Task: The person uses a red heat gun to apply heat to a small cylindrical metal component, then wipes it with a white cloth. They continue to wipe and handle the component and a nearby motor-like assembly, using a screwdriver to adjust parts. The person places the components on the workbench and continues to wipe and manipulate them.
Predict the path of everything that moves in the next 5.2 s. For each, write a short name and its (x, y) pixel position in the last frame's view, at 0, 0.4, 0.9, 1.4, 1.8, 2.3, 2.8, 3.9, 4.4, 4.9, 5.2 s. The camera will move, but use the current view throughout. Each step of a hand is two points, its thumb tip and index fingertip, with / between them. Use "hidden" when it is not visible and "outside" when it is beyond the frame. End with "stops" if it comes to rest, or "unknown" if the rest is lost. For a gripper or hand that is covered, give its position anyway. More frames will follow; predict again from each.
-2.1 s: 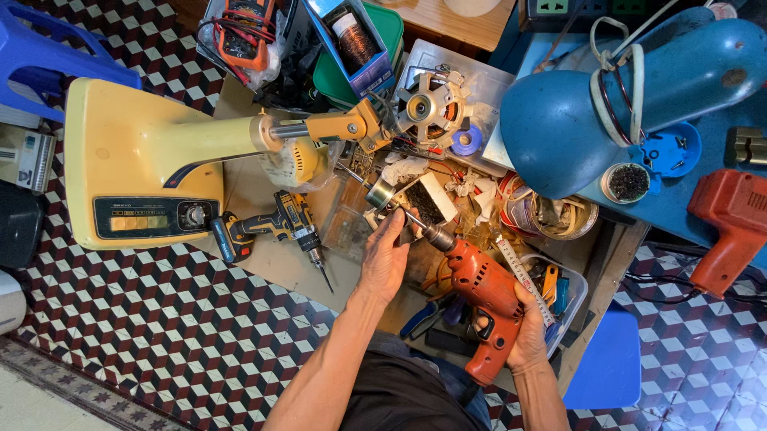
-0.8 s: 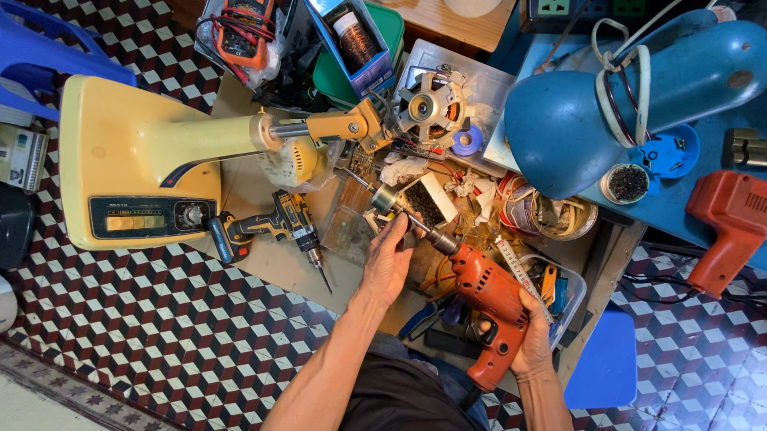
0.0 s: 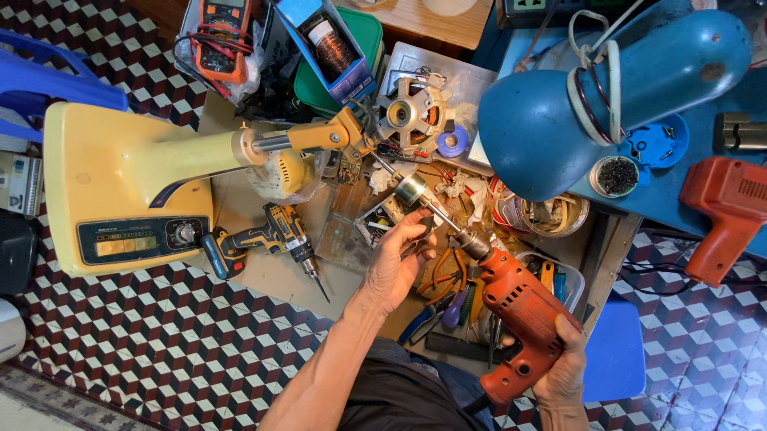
red electric drill: (524, 311) (537, 319) (540, 315) (539, 311) (538, 313) (538, 313) (538, 314) (535, 316) (515, 323) (513, 373) (508, 382)
metal motor rotor with shaft: (411, 190) (422, 184) (437, 177) (432, 180) (431, 182) (429, 182) (429, 183) (421, 188) (387, 206) (428, 205) (435, 207)
small piece of sandpaper: (416, 242) (435, 240) (448, 235) (448, 237) (452, 247) (449, 248) (449, 251) (442, 253) (398, 263) (382, 238) (397, 229)
left hand: (419, 223)/(432, 214) (445, 214)/(454, 204) (456, 206)/(465, 202) (454, 203)/(462, 202) (458, 211)/(465, 204) (449, 209)/(460, 204) (449, 211)/(458, 205) (445, 214)/(450, 215) (380, 233)/(403, 232) (389, 247)/(401, 236) (399, 242)/(405, 213)
right hand: (561, 320)/(532, 296) (575, 338)/(546, 311) (582, 334)/(553, 308) (582, 333)/(553, 304) (581, 335)/(553, 306) (579, 334)/(552, 305) (580, 335)/(551, 306) (576, 337)/(551, 309) (551, 342)/(531, 320) (540, 408)/(536, 377) (537, 422)/(529, 385)

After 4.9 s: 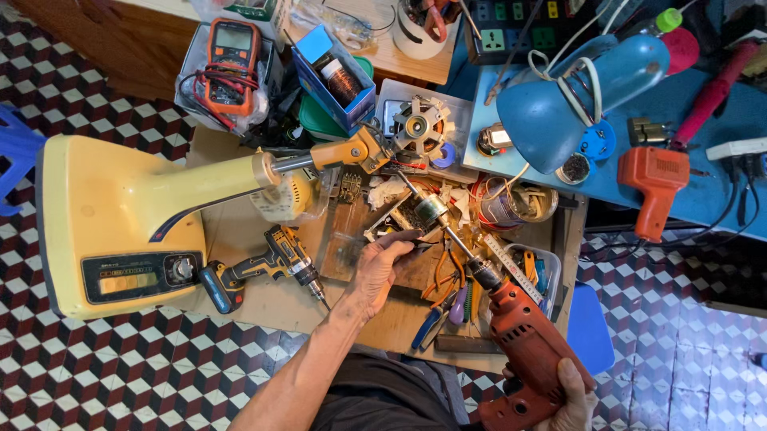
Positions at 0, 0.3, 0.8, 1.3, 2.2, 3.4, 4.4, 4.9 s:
red electric drill: (530, 341) (528, 349) (529, 343) (526, 351) (533, 351) (530, 346) (546, 323) (550, 325)
metal motor rotor with shaft: (430, 210) (438, 210) (441, 203) (440, 206) (465, 210) (467, 211) (483, 199) (488, 202)
small piece of sandpaper: (401, 238) (412, 230) (418, 235) (410, 243) (421, 241) (419, 239) (447, 213) (456, 207)
left hand: (409, 245)/(417, 235) (415, 241)/(417, 215) (424, 227)/(427, 220) (429, 244)/(422, 234) (406, 241)/(406, 229) (415, 232)/(429, 230) (441, 200)/(439, 207) (443, 196)/(449, 193)
right hand: (562, 361)/(547, 342) (563, 373)/(545, 349) (566, 369)/(548, 344) (563, 378)/(543, 351) (563, 378)/(547, 352) (564, 376)/(548, 353) (583, 342)/(562, 330) (587, 343)/(569, 331)

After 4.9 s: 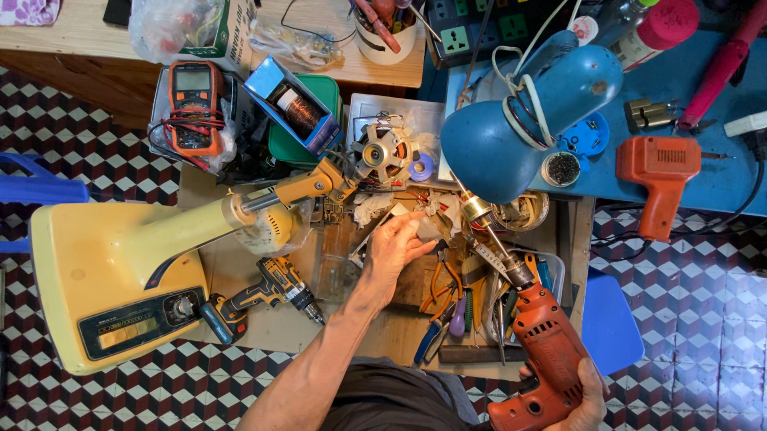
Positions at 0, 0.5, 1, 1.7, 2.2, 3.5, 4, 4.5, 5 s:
small piece of sandpaper: (433, 227) (426, 227) (425, 230) (428, 226) (423, 236) (414, 233) (421, 241) (441, 239) (468, 255)
left hand: (416, 219)/(427, 211) (421, 227)/(425, 214) (413, 217)/(424, 223) (411, 234)/(415, 222) (401, 222)/(406, 223) (416, 233)/(400, 209) (421, 244)/(419, 228) (439, 241)/(441, 242) (466, 254)/(464, 244)

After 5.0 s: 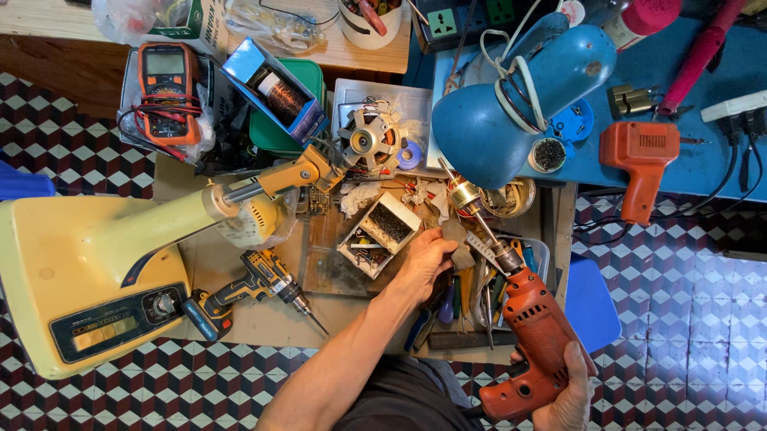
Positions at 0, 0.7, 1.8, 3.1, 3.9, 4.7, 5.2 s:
red electric drill: (538, 323) (535, 327) (536, 328) (530, 328) (529, 327) (517, 325) (502, 315)
metal motor rotor with shaft: (464, 194) (461, 196) (462, 197) (456, 200) (456, 201) (432, 202) (407, 198)
small piece of sandpaper: (457, 243) (479, 226) (486, 229) (484, 228) (483, 228) (460, 233) (441, 227)
left hand: (455, 242)/(453, 232) (462, 221)/(479, 224) (471, 224)/(481, 222) (470, 223)/(477, 221) (469, 224)/(477, 220) (445, 227)/(455, 221) (424, 222)/(434, 219)
right hand: (572, 345)/(554, 329) (567, 347)/(551, 333) (567, 348)/(553, 331) (563, 349)/(540, 336) (564, 344)/(538, 331) (554, 335)/(524, 323) (538, 323)/(505, 313)

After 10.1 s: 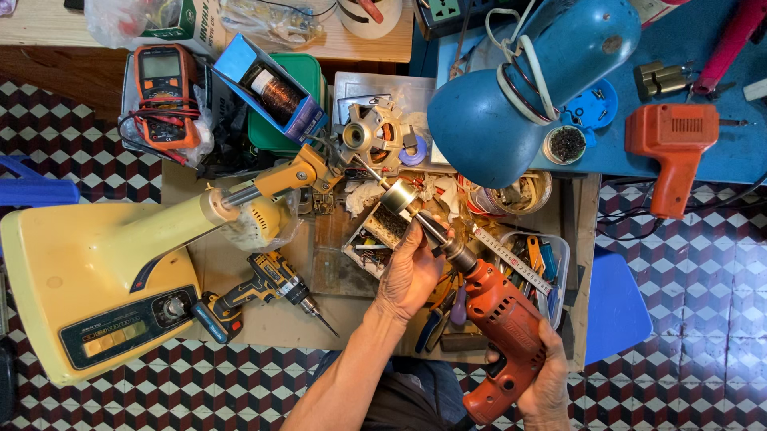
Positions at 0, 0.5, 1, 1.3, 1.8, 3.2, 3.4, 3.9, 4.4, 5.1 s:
red electric drill: (506, 318) (505, 319) (511, 320) (507, 309) (507, 298) (519, 295) (520, 295) (524, 296) stops
metal motor rotor with shaft: (398, 198) (400, 198) (401, 200) (384, 209) (372, 223) (390, 218) (392, 218) (397, 217) stops
small piece of sandpaper: (431, 227) (433, 229) (435, 230) (420, 235) (413, 243) (433, 237) (435, 237) (440, 238) stops
left hand: (414, 226)/(427, 219) (418, 225)/(428, 219) (417, 226)/(430, 221) (402, 234)/(414, 227) (397, 246)/(410, 236) (416, 238)/(426, 229) (419, 238)/(428, 230) (422, 239)/(432, 231) (427, 238)/(442, 234) (425, 236)/(437, 230)
right hand: (547, 325)/(513, 313) (545, 325)/(514, 314) (551, 320)/(520, 310) (548, 305)/(513, 297) (545, 289)/(514, 283) (555, 285)/(526, 281) (558, 284)/(529, 280) stops

